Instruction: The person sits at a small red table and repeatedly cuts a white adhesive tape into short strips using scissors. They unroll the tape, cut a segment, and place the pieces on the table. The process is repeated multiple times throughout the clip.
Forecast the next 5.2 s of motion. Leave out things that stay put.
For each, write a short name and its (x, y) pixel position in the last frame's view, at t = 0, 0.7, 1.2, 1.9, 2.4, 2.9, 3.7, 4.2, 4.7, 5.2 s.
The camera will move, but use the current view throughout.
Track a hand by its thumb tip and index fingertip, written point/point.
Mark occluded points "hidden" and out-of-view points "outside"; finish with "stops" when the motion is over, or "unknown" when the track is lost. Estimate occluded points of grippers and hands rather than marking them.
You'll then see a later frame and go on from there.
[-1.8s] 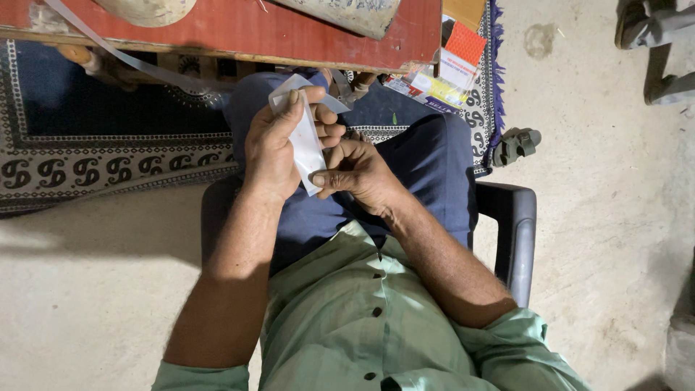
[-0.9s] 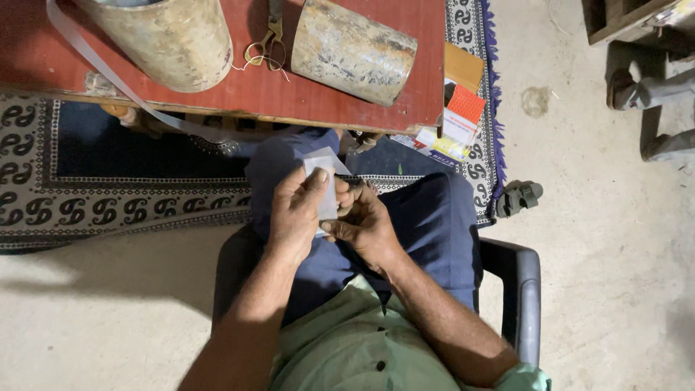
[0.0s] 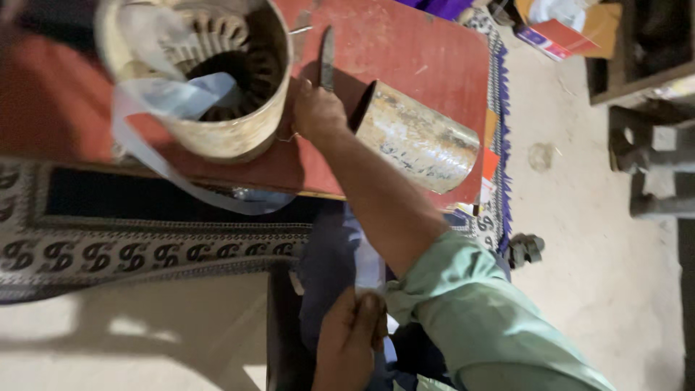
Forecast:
brass-handled scissors: (326, 74) (338, 70) (467, 59) outside outside outside outside outside outside outside
long translucent tape strip: (367, 255) (355, 269) (374, 248) (373, 270) (384, 296) (397, 278) (426, 262) (439, 245) (426, 267) (422, 268)
short curled translucent tape piece: (375, 299) (356, 298) (366, 287) (352, 310) (351, 336) (356, 315) (400, 302) (403, 281) (411, 279) (361, 307)
left hand: (370, 296)/(383, 309) (358, 298)/(373, 306) (367, 293)/(371, 308) (353, 323)/(352, 333) (354, 343)/(340, 351) (362, 318)/(346, 328) (403, 304)/(385, 311) (406, 289)/(392, 298) (411, 287)/(399, 298) (387, 294)/(379, 308)
right hand: (294, 95)/(303, 79) (303, 93)/(318, 78) (402, 84)/(417, 84) outside outside outside outside outside outside outside

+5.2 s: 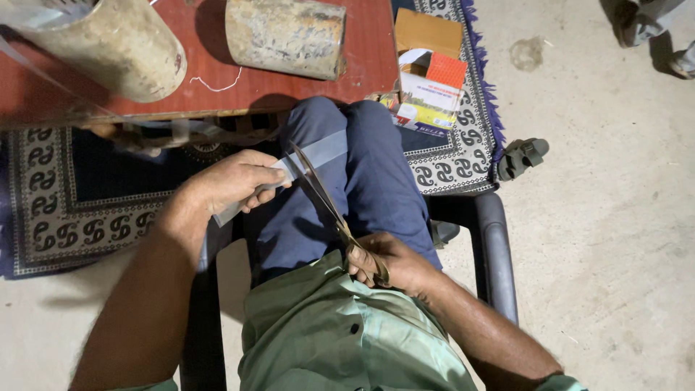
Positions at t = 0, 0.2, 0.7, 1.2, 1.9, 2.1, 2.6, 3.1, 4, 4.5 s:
brass-handled scissors: (340, 223) (354, 241) (325, 224) (314, 224) (314, 222) (313, 221) (312, 220) (312, 217) (320, 222) (357, 217)
short curled translucent tape piece: (261, 187) (257, 187) (253, 181) (253, 184) (257, 182) (253, 184) (254, 185) (252, 185) (234, 188) (276, 170)
short flat translucent tape piece: hidden hidden hidden hidden hidden hidden hidden hidden (236, 186) (278, 176)
left hand: (283, 173)/(282, 188) (279, 173)/(276, 189) (277, 173)/(272, 185) (276, 174)/(280, 186) (276, 175)/(282, 184) (278, 173)/(282, 184) (276, 172)/(277, 186) (273, 174)/(274, 188) (256, 168)/(261, 178) (276, 168)/(287, 154)
right hand: (355, 252)/(357, 272) (377, 262)/(378, 286) (337, 245)/(340, 273) (315, 249)/(327, 275) (320, 243)/(330, 269) (321, 243)/(329, 268) (320, 241)/(329, 269) (323, 241)/(329, 270) (323, 263)/(341, 270) (380, 247)/(378, 229)

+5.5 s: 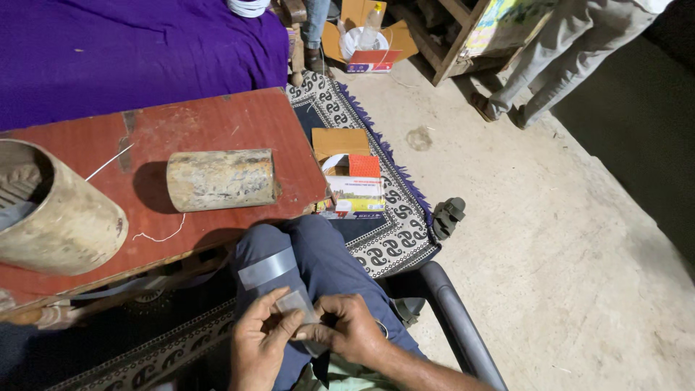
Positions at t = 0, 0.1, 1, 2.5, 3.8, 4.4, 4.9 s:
short curled translucent tape piece: (295, 307) (294, 303) (284, 302) (293, 316) (280, 342) (277, 338) hidden
short flat translucent tape piece: (304, 320) (303, 319) (309, 308) (308, 343) (311, 350) (314, 356) (321, 349)
left hand: (299, 313)/(290, 291) (293, 313)/(285, 290) (285, 307)/(275, 284) (295, 314)/(292, 298) (301, 327)/(287, 299) (284, 316)/(278, 302) (139, 221)/(127, 203)
right hand: (301, 332)/(316, 325) (302, 328)/(313, 327) (311, 321)/(321, 323) (307, 307)/(304, 297) (313, 311)/(307, 300) (310, 314)/(303, 307) (317, 311)/(312, 306)

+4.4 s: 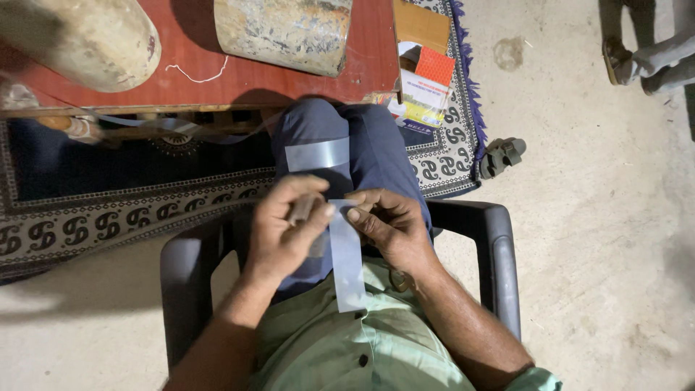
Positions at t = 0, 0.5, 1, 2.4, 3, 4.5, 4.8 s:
long translucent tape strip: (317, 154) (317, 154) (317, 154) (317, 154) (317, 154) (305, 142) (275, 140)
short curled translucent tape piece: (312, 226) hidden hidden (218, 58) (222, 40) stops
short flat translucent tape piece: (346, 256) (353, 250) (354, 248) (353, 252) (354, 243) (291, 198) (286, 184)
left hand: (327, 207)/(323, 190) (173, 41)/(160, 11) outside (210, 53)/(208, 47) (194, 30)/(189, 29) (282, 171)/(289, 168) (271, 159)/(274, 147)
right hand: (353, 213)/(347, 203) (358, 211)/(353, 205) (358, 211)/(352, 205) (359, 220)/(355, 212) (361, 211)/(357, 202) (321, 151)/(323, 153) (292, 159)/(293, 155)

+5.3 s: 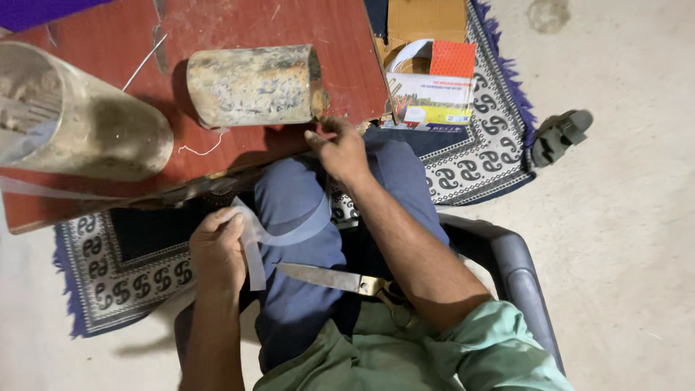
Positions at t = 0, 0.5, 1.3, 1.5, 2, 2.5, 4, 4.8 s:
small metal stator cylinder: (255, 86) (254, 90) (228, 65) (219, 59) (212, 70) stops
long translucent tape strip: (295, 232) (284, 249) (282, 278) (291, 283) stops
short flat translucent tape piece: (252, 252) (233, 259) (251, 280) (258, 286) stops
left hand: (239, 218)/(238, 211) (231, 226)/(230, 219) (247, 251)/(246, 245) (251, 257)/(249, 251) stops
right hand: (306, 131)/(321, 117) (285, 112)/(298, 115) (187, 88)/(202, 68) (166, 80)/(181, 58) (167, 95)/(171, 61) (160, 95)/(173, 58) stops

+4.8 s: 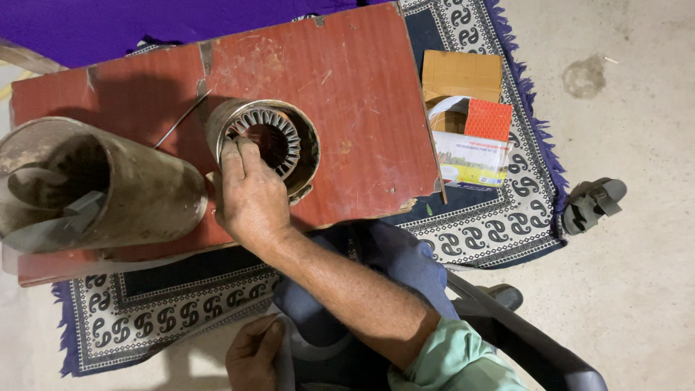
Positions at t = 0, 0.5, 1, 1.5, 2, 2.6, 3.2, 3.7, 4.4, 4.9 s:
small metal stator cylinder: (264, 147) (263, 146) (263, 146) (262, 147) (262, 147) (263, 145) (285, 140) (281, 151) (275, 154) (275, 154)
long translucent tape strip: (317, 351) (319, 350) (318, 352) (317, 352) (320, 351) (319, 348) (325, 336) (327, 332) (325, 311) (299, 323)
short flat translucent tape piece: (285, 356) (286, 357) (286, 360) (287, 362) (287, 362) (288, 366) (294, 354) (296, 349) (301, 336) (269, 316)
left hand: (277, 327)/(276, 318) (278, 328)/(277, 320) (278, 328)/(277, 319) (278, 329)/(278, 319) (278, 327)/(277, 319) (280, 326)/(278, 318) (286, 314)/(285, 306) (288, 311)/(288, 303) (285, 310)/(272, 289) (253, 309)/(248, 297)
right hand: (212, 177)/(227, 141) (210, 178)/(228, 140) (211, 179)/(226, 141) (213, 176)/(228, 137) (213, 176)/(230, 138) (218, 180)/(234, 139) (310, 143)/(324, 126) (306, 166)/(313, 154) (318, 204)/(321, 188) (303, 365)/(308, 308)

